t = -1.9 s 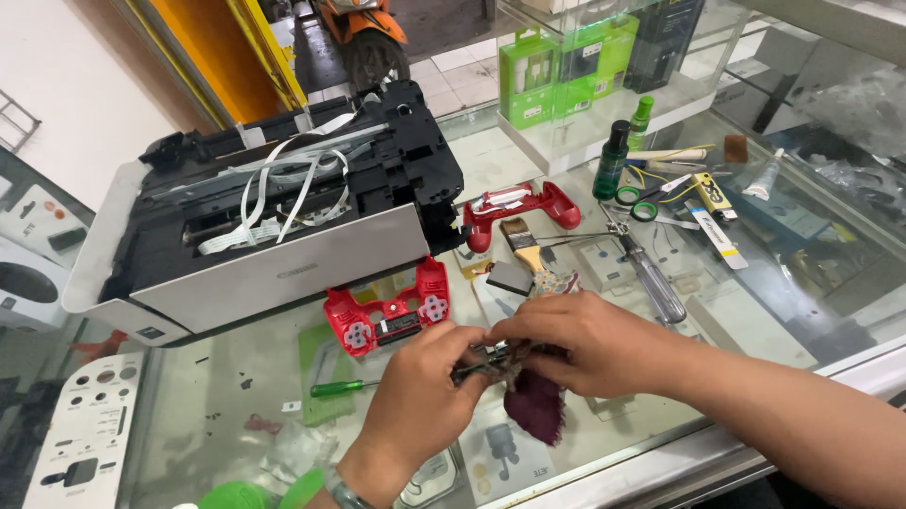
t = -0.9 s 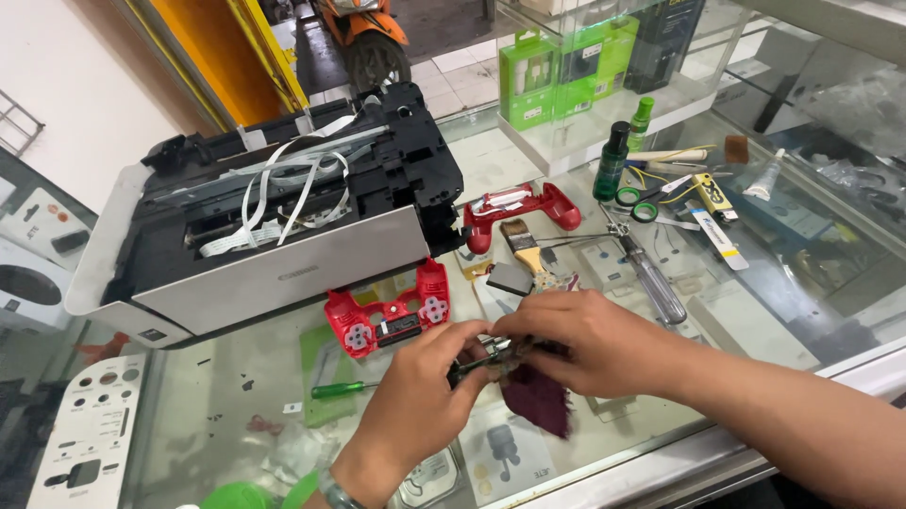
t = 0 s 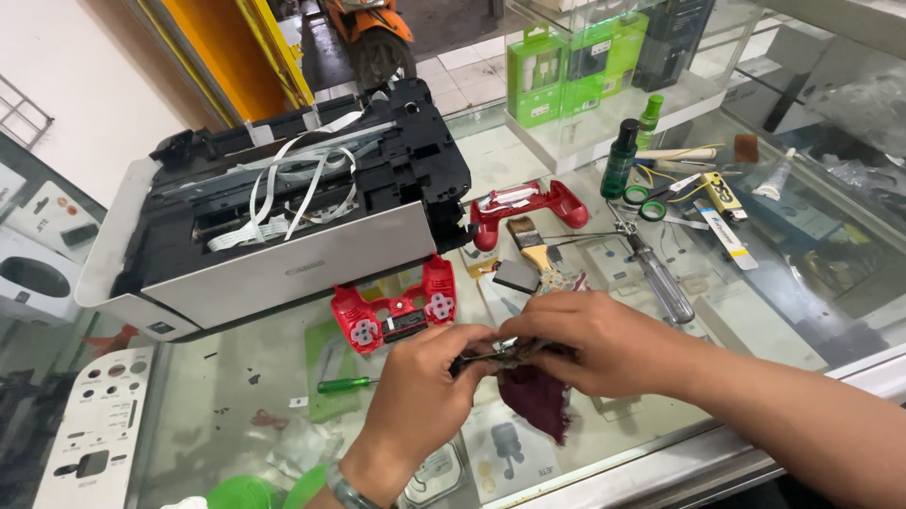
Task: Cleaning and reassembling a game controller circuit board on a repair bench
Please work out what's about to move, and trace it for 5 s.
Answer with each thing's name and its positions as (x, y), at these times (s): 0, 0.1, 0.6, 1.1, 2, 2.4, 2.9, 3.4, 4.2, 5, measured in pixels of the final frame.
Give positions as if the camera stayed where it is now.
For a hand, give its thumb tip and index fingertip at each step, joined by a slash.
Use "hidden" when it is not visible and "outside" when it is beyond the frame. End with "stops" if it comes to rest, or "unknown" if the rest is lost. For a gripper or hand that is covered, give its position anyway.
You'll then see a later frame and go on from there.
maroon patterned cloth: (534, 393) (533, 393) (533, 393) (528, 392) (533, 395) (536, 398) (544, 374) (584, 297) (591, 292) (565, 357)
left hand: (492, 364)/(499, 335) (491, 365)/(499, 335) (489, 365)/(497, 330) (470, 364)/(494, 322) (494, 370)/(499, 339) (494, 381)/(499, 340) (500, 367)/(498, 321) (475, 339)/(481, 314) (470, 338)/(478, 318) (479, 342)/(490, 326)
right hand: (527, 353)/(502, 336) (528, 352)/(501, 335) (522, 356)/(501, 336) (523, 354)/(501, 337) (529, 354)/(503, 343) (520, 364)/(497, 350) (526, 337)/(523, 331) (594, 239)/(578, 225) (647, 232)/(600, 216) (536, 334)/(526, 325)

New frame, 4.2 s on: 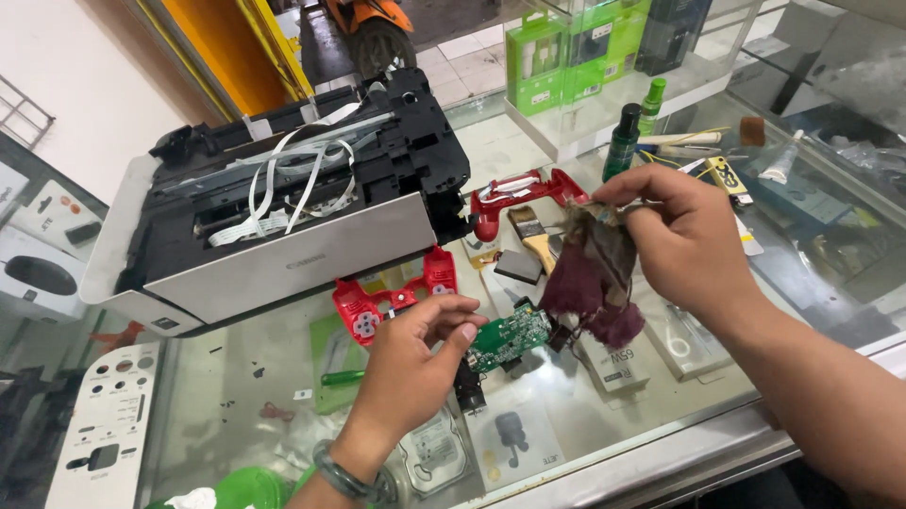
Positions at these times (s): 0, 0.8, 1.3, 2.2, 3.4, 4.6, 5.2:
green controller circuit board: (508, 341) (507, 348) (511, 350) (513, 342) (505, 345) (499, 364) (490, 363)
maroon patterned cloth: (592, 280) (566, 345) (569, 348) (574, 341) (531, 330) (526, 351) (522, 346)
left hand: (470, 328)/(478, 309) (479, 332)/(490, 316) (482, 336)/(493, 319) (492, 335)/(498, 316) (498, 338)/(499, 321) (501, 353)/(508, 347) (497, 350)/(504, 345)
right hand: (648, 219)/(600, 204) (537, 324)/(527, 315) (553, 323)/(529, 318) (545, 305)/(531, 308) (523, 333)/(519, 325) (525, 357)/(524, 345) (517, 343)/(531, 344)

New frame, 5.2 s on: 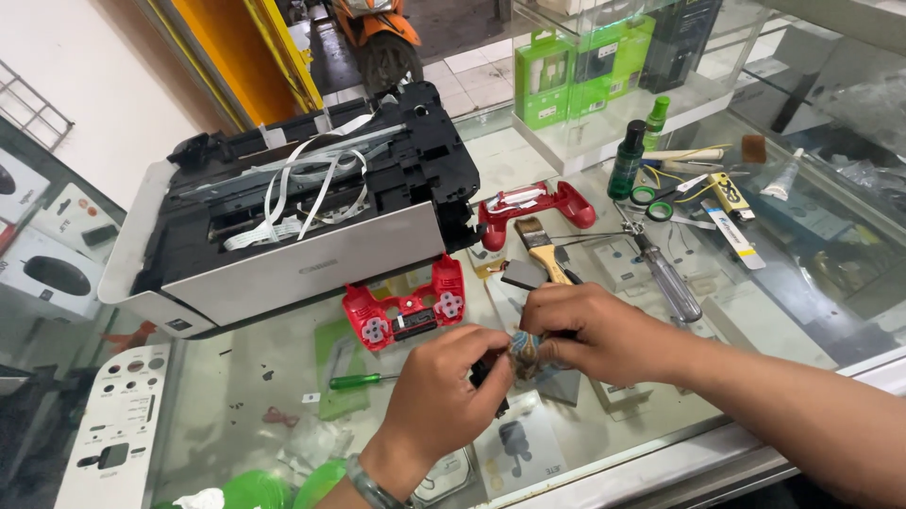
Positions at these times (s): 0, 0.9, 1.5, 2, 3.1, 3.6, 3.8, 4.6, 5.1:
green controller circuit board: (498, 368) (500, 364) (511, 355) stops
maroon patterned cloth: (529, 352) (527, 350) (523, 338) (524, 339) (527, 334) (526, 345) stops
left hand: (505, 355)/(512, 350) (503, 350)/(511, 341) (503, 357)/(517, 336) (512, 358)/(513, 349) (508, 359)/(513, 331) (509, 361)/(516, 339) (510, 360)/(514, 335) (506, 360)/(514, 331) (507, 363)/(511, 318)
right hand: (525, 349)/(538, 350) (527, 339)/(536, 340) (524, 330)/(538, 327) (523, 332)/(548, 332) (532, 328)/(537, 335) (531, 338)/(540, 338) (528, 336)/(541, 336) (548, 338)/(536, 340) (533, 346)/(518, 323)

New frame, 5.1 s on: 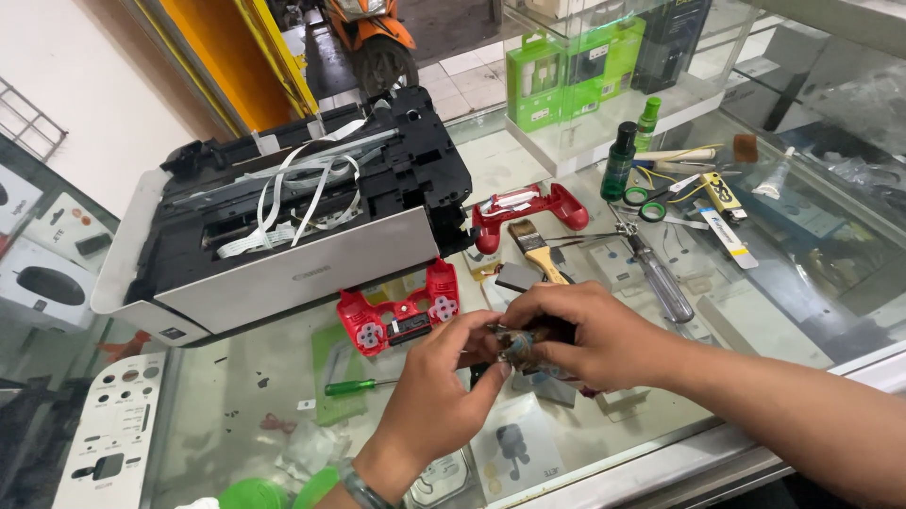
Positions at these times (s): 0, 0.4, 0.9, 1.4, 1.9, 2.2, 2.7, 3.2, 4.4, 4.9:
left hand: (502, 367)/(506, 321) (505, 365)/(503, 321) (507, 373)/(508, 322) (511, 376)/(507, 322) (508, 377)/(508, 322) (507, 375)/(511, 346) (505, 378)/(513, 333) (509, 377)/(516, 330) (498, 372)/(505, 325) (491, 376)/(508, 333)
right hand: (528, 349)/(512, 326) (525, 347)/(508, 323) (534, 352)/(520, 329) (536, 352)/(518, 331) (537, 351)/(529, 334) (530, 349)/(533, 345) (529, 353)/(542, 341) (530, 355)/(544, 345) (534, 335)/(529, 338) (542, 354)/(523, 347)

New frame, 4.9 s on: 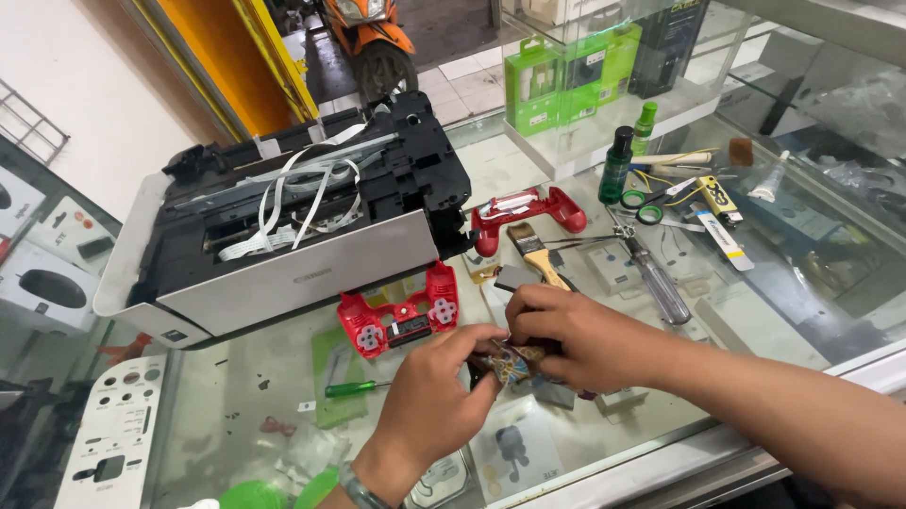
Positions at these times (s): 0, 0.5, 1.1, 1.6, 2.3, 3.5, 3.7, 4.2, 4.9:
left hand: (490, 377)/(506, 334) (492, 385)/(510, 348) (492, 380)/(507, 339) (485, 386)/(507, 326) (500, 386)/(514, 343) (498, 382)/(509, 341) (510, 388)/(509, 346) (506, 388)/(506, 350) (498, 380)/(506, 342)
right hand: (540, 355)/(520, 349) (539, 356)/(535, 355) (536, 345)/(517, 353) (531, 348)/(526, 354) (536, 353)/(529, 358) (534, 354)/(525, 357) (534, 356)/(527, 363) (532, 360)/(528, 368) (530, 365)/(523, 359)

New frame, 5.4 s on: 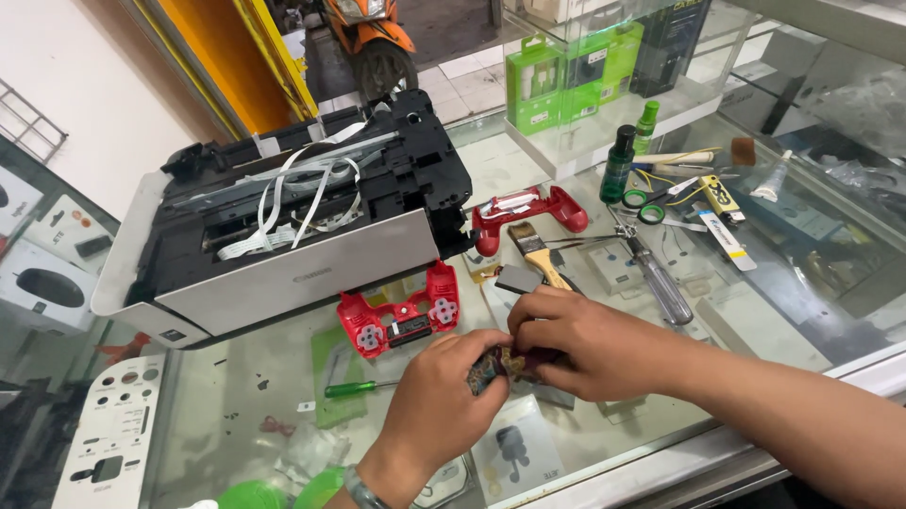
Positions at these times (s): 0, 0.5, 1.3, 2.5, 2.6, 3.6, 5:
green controller circuit board: (494, 369) (494, 368) (493, 369) (497, 372) (500, 373) (520, 347) (518, 338)
maroon patterned cloth: (510, 365) (508, 362) (510, 365) (518, 365) (521, 366) (585, 329) (661, 301)
left hand: (499, 379)/(510, 341) (501, 379)/(504, 337) (499, 382)/(507, 343) (491, 385)/(493, 345) (498, 387)/(501, 342) (494, 362)/(493, 325) (494, 356)/(492, 334)
right hand: (523, 363)/(522, 360) (522, 359)/(516, 362) (522, 368)/(517, 368) (524, 349)/(522, 347) (524, 354)/(527, 351) (581, 259)/(590, 275) (599, 222)/(602, 227)

